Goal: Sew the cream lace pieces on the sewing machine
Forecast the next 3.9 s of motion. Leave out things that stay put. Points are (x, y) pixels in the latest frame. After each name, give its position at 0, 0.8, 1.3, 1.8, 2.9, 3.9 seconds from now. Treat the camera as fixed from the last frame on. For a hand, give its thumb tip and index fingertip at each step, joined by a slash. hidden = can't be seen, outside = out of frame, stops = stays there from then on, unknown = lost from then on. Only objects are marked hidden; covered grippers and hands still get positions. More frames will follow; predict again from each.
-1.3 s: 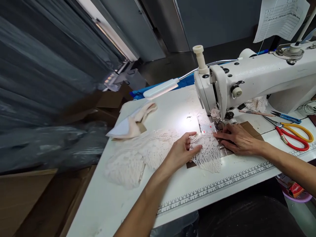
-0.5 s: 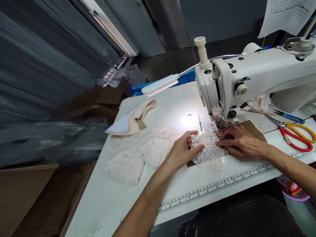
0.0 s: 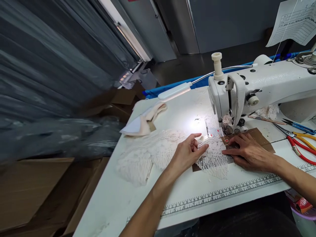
cream fringed lace piece: (213, 155) (218, 156) (221, 148) (222, 147) (222, 142) (220, 137)
left hand: (208, 145)/(203, 135) (222, 151)/(222, 141) (224, 145)/(225, 134) (224, 145)/(226, 134) (224, 143)/(224, 134) (223, 148)/(221, 147)
right hand: (233, 155)/(221, 153) (232, 155)/(220, 152) (232, 149)/(222, 145) (232, 149)/(222, 144) (230, 145)/(222, 138) (237, 141)/(229, 136)

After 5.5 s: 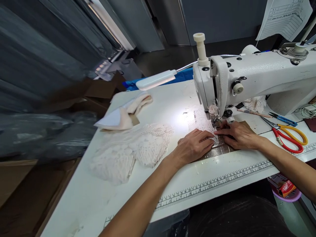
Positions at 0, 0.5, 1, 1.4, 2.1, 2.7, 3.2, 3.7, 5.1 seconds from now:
cream fringed lace piece: (208, 130) (207, 127) (203, 122) (203, 121) (200, 117) (198, 116) (194, 111) stops
cream fringed lace piece: (114, 162) (114, 162) (114, 162) (114, 162) (114, 162) (114, 162) (114, 162) (116, 161) (219, 142)
left hand: (213, 141)/(213, 143) (213, 146)/(213, 146) (213, 146)/(213, 138) (214, 145)/(213, 134) (215, 144)/(212, 127) (216, 143)/(212, 123) (198, 143)/(185, 126) (96, 154)/(103, 152) (203, 138)/(204, 134)
right hand: (223, 136)/(213, 135) (222, 138)/(213, 137) (220, 134)/(213, 130) (222, 136)/(213, 132) (223, 120)/(223, 128) (223, 133)/(220, 128) unknown

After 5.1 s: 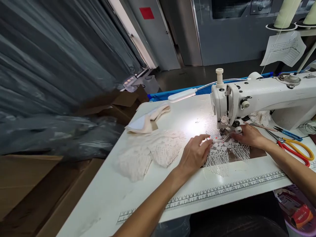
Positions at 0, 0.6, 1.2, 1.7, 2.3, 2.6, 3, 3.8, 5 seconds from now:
cream fringed lace piece: (226, 150) (217, 152) (215, 155) (214, 154) (214, 155) (213, 155) (213, 155) (218, 156) (218, 149)
left hand: (212, 145)/(213, 142) (218, 152)/(211, 137) (210, 149)/(207, 142) (214, 148)/(206, 141) (211, 147)/(204, 139) (210, 147)/(204, 139) (206, 145)/(204, 141) (220, 150)/(222, 147) (217, 144)/(221, 137)
right hand: (231, 135)/(234, 134) (218, 145)/(216, 144) (226, 146)/(218, 141) (228, 150)/(220, 147) (230, 149)/(221, 144) (231, 154)/(220, 153) (231, 156)/(219, 156) (230, 157)/(219, 156) (227, 150)/(219, 148)

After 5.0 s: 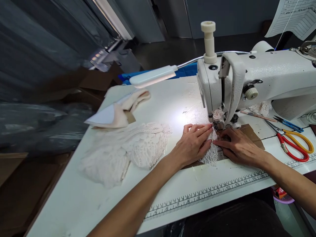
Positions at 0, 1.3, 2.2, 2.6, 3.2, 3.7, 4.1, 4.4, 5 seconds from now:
cream fringed lace piece: (211, 145) (212, 144) (214, 138) (206, 134) (210, 133) (209, 132) stops
left hand: (210, 139)/(216, 130) (213, 141)/(217, 137) (213, 136)/(215, 128) (203, 117)/(204, 114) (215, 144)/(213, 145) (215, 142)/(215, 142) (215, 143)/(216, 144) (216, 145)/(218, 146) (215, 146)/(216, 149)
right hand: (222, 146)/(212, 143) (223, 146)/(213, 143) (221, 139)/(213, 133) (230, 140)/(222, 131) (224, 149)/(218, 141) (222, 140)/(219, 139) (225, 151)/(214, 148) (226, 142)/(216, 140) (227, 140)/(215, 135)

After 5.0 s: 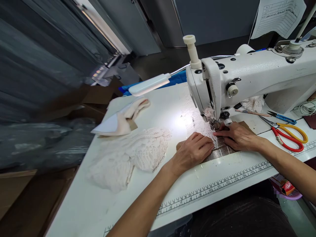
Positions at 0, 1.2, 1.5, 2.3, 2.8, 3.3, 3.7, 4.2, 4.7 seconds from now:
cream fringed lace piece: (204, 130) (199, 126) (199, 124) (196, 120) (196, 119) (193, 120) (195, 112) (195, 116) (195, 116)
cream fringed lace piece: (112, 169) (112, 169) (112, 169) (112, 169) (112, 169) (112, 169) (112, 169) (112, 169) (105, 172)
left hand: (212, 144)/(214, 147) (211, 147)/(214, 140) (211, 145)/(213, 136) (213, 143)/(212, 129) (212, 142)/(212, 126) (207, 137)/(203, 120) (190, 102)/(196, 105) (148, 119)/(145, 107) (102, 152)/(107, 150)
right hand: (223, 137)/(212, 135) (220, 138)/(211, 134) (220, 138)/(211, 136) (221, 120)/(222, 128) (222, 134)/(217, 128) (223, 136)/(217, 125) (222, 135)/(216, 125) (222, 136)/(216, 126) (223, 138)/(217, 127)

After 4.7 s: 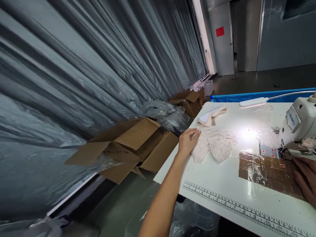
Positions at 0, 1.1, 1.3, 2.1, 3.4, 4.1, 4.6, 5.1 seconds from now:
cream fringed lace piece: (200, 145) (205, 146) (228, 149) (280, 185) (292, 179) (269, 175) (269, 170) (275, 171)
left hand: (200, 132)/(200, 132) (207, 134)/(208, 136) (251, 167)/(249, 163) (250, 154)/(247, 158) (272, 171)/(277, 166) (264, 166)/(259, 150) (263, 162)/(256, 148) (271, 159)/(255, 144)

